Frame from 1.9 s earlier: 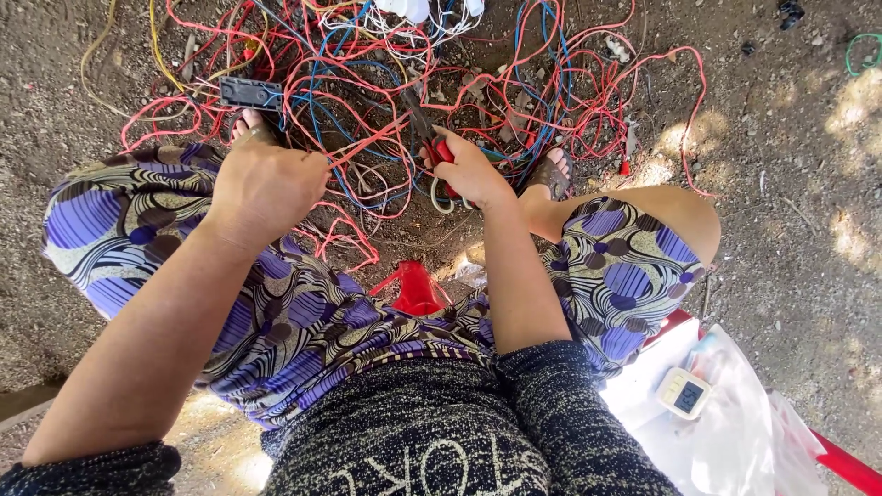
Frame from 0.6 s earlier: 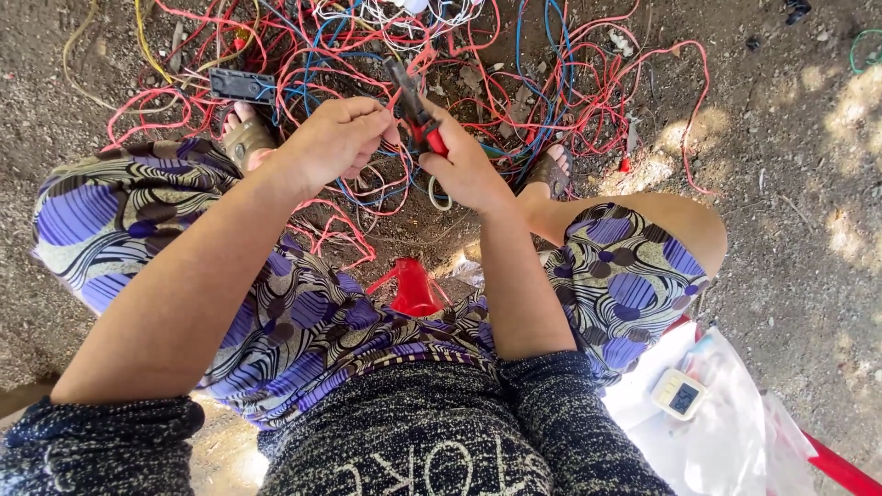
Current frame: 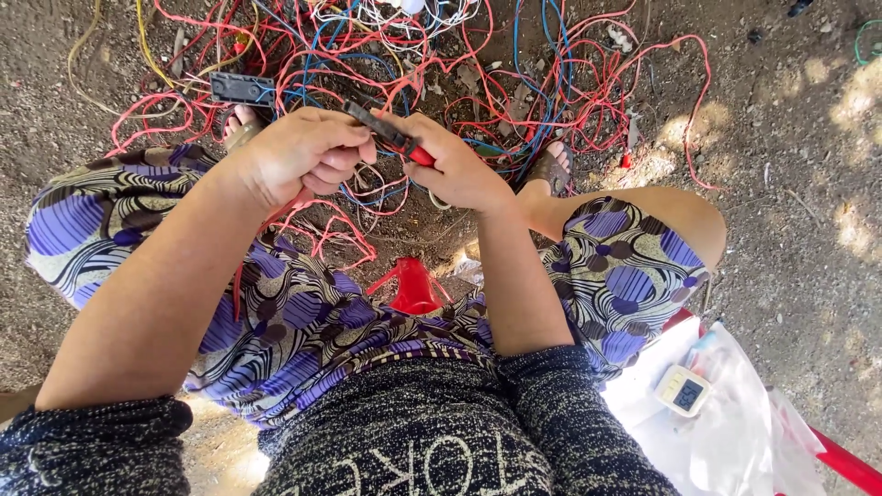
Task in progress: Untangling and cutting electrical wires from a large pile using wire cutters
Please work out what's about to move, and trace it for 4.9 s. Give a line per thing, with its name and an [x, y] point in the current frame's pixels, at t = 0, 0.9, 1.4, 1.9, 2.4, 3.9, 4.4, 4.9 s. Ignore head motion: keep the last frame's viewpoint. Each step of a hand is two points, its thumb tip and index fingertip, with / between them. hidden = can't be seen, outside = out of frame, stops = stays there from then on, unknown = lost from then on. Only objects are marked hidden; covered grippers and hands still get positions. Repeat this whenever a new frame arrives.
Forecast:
red-handled wire cutters: [400, 141] [387, 140] [393, 147] [424, 142] [431, 119] [394, 145] [394, 154] [417, 139]
flat red electrical wire: [369, 131] [356, 126] [336, 134] [340, 148] [360, 148] [339, 144] [341, 147] [350, 138]
left hand: [358, 126]/[362, 155] [346, 134]/[343, 145] [307, 142]/[307, 155] [292, 165]/[288, 181] [353, 130]/[380, 163] [325, 170]/[327, 163] [319, 164]/[314, 167] [327, 179]/[328, 179]
right hand: [415, 162]/[391, 135] [411, 180]/[379, 124] [405, 177]/[386, 134] [420, 173]/[411, 128] [436, 150]/[427, 98] [407, 173]/[388, 132] [406, 186]/[389, 144] [419, 169]/[405, 125]

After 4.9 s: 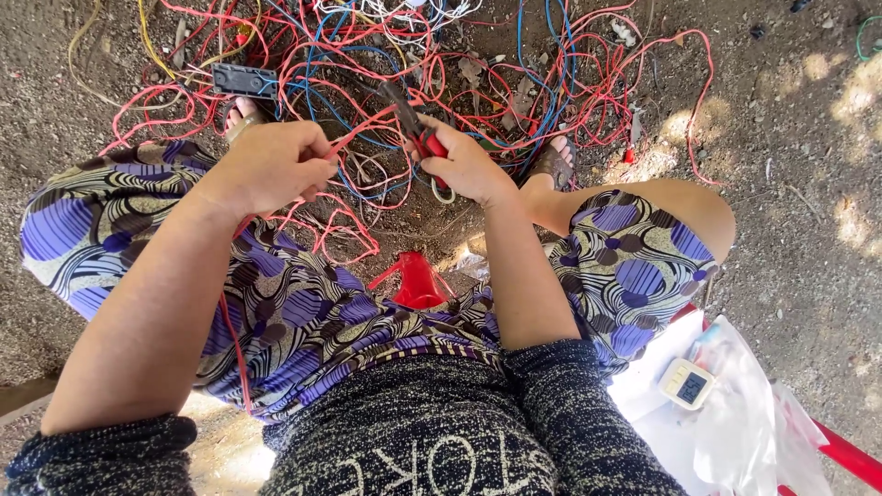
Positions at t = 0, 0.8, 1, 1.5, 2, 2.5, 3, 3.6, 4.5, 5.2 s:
red-handled wire cutters: [420, 135] [413, 138] [402, 152] [337, 192] [356, 230] [363, 241] [395, 209] [390, 209] [404, 187] [433, 115]
flat red electrical wire: [353, 134] [335, 151] [313, 184] [282, 204] [303, 244] [294, 271] [288, 264] [297, 260] [303, 231] [254, 208]
left hand: [329, 175]/[330, 174] [293, 184]/[291, 192] [259, 231]/[252, 237] [269, 252]/[269, 215] [285, 265]/[289, 264] [264, 306]/[265, 309] [218, 344]/[223, 352] [275, 320]/[297, 273] [228, 298]/[249, 294] [60, 383]/[85, 349]
right hand: [422, 165]/[408, 120] [421, 169]/[410, 126] [413, 181]/[394, 137] [373, 206]/[322, 169] [377, 254]/[342, 212] [389, 266]/[354, 228] [408, 241]/[383, 208] [403, 241]/[374, 206] [413, 220]/[393, 181] [433, 158]/[421, 90]

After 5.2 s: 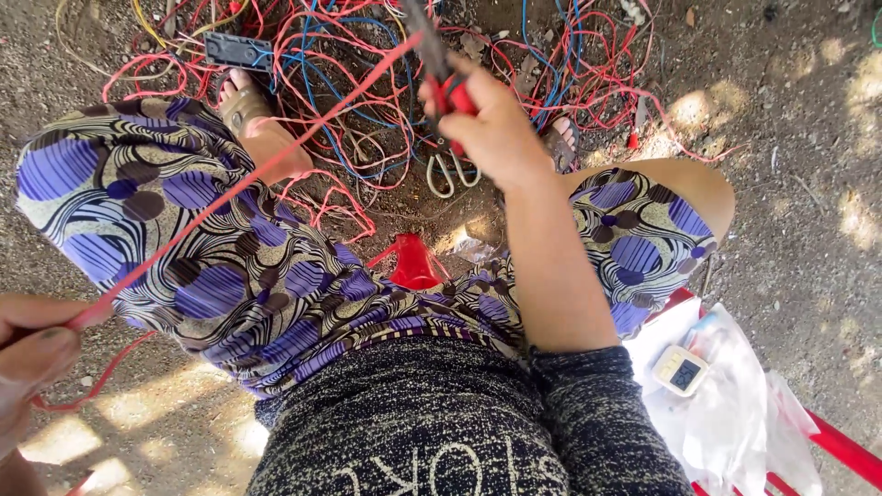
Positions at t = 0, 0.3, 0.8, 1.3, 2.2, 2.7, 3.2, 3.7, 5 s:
red-handled wire cutters: [442, 80] [477, 7] [429, 88] [424, 85] [405, 113] [424, 88] [402, 108] [386, 133] [439, 84]
flat red electrical wire: [255, 175] [222, 187] [253, 221] [280, 172] [301, 148] [288, 158] [314, 156] [319, 153] [352, 169]
left hand: [54, 352]/[80, 318] [48, 349]/[78, 329] [53, 330]/[58, 302] [242, 201]/[273, 203] [261, 184]/[279, 173] [246, 183]/[283, 183] [297, 221]/[306, 174] [293, 183]/[313, 183] [300, 243]/[314, 238]
right hand: [441, 126]/[431, 53] [477, 53]/outside [450, 134]/[429, 72] [440, 126]/[418, 67] [421, 133]/[380, 92] [433, 126]/[408, 69] [426, 141]/[393, 92] [414, 170]/[380, 125] [451, 127]/[430, 71]

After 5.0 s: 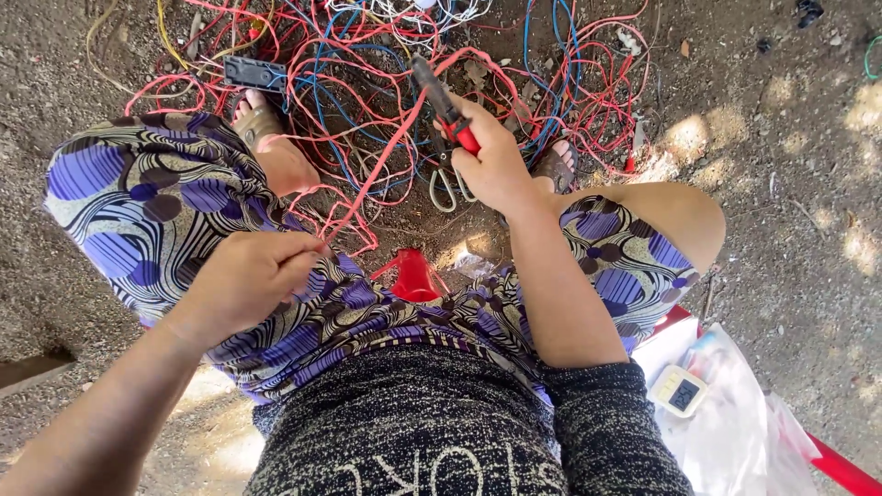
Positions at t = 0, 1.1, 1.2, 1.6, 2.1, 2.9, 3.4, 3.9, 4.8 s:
red-handled wire cutters: [449, 113] [399, 160] [400, 162] [441, 133] [413, 147] [393, 166] [389, 172] [383, 180] [375, 187]
flat red electrical wire: [365, 189] [363, 165] [359, 168] [342, 170] [342, 167] [344, 171] [343, 198] [345, 179] [344, 179]
left hand: [313, 256]/[326, 251] [347, 192]/[363, 188] [342, 193]/[356, 187] [283, 223]/[294, 208] [327, 165]/[354, 169] [320, 190]/[338, 190] [342, 171]/[365, 182] [336, 191]/[339, 198] [339, 184]/[346, 178]
right hand: [459, 153]/[441, 101] [430, 183]/[399, 148] [431, 187]/[399, 150] [458, 172]/[441, 121] [436, 168]/[415, 131] [420, 197]/[397, 157] [417, 194]/[389, 157] [407, 214]/[380, 171] [398, 219]/[374, 178]

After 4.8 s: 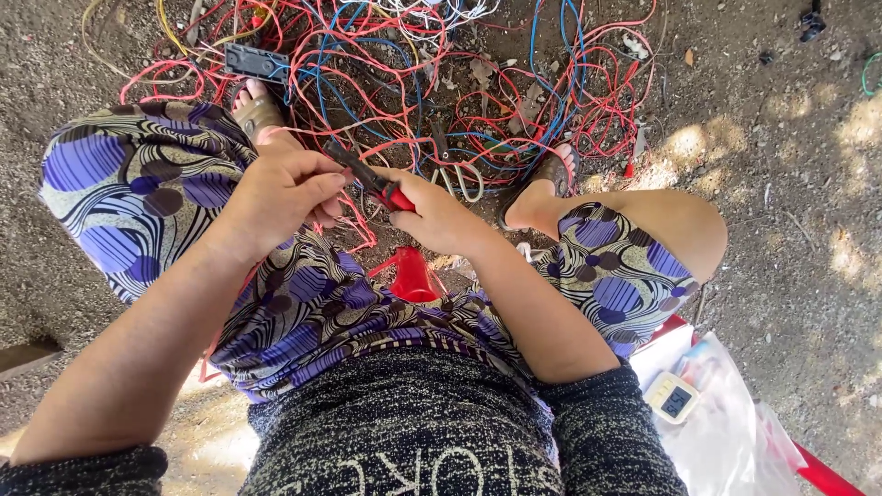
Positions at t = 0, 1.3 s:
red-handled wire cutters: [376, 183] [389, 161]
left hand: [339, 179]/[347, 173] [324, 166]/[342, 175]
right hand: [399, 216]/[375, 173] [404, 204]/[385, 154]

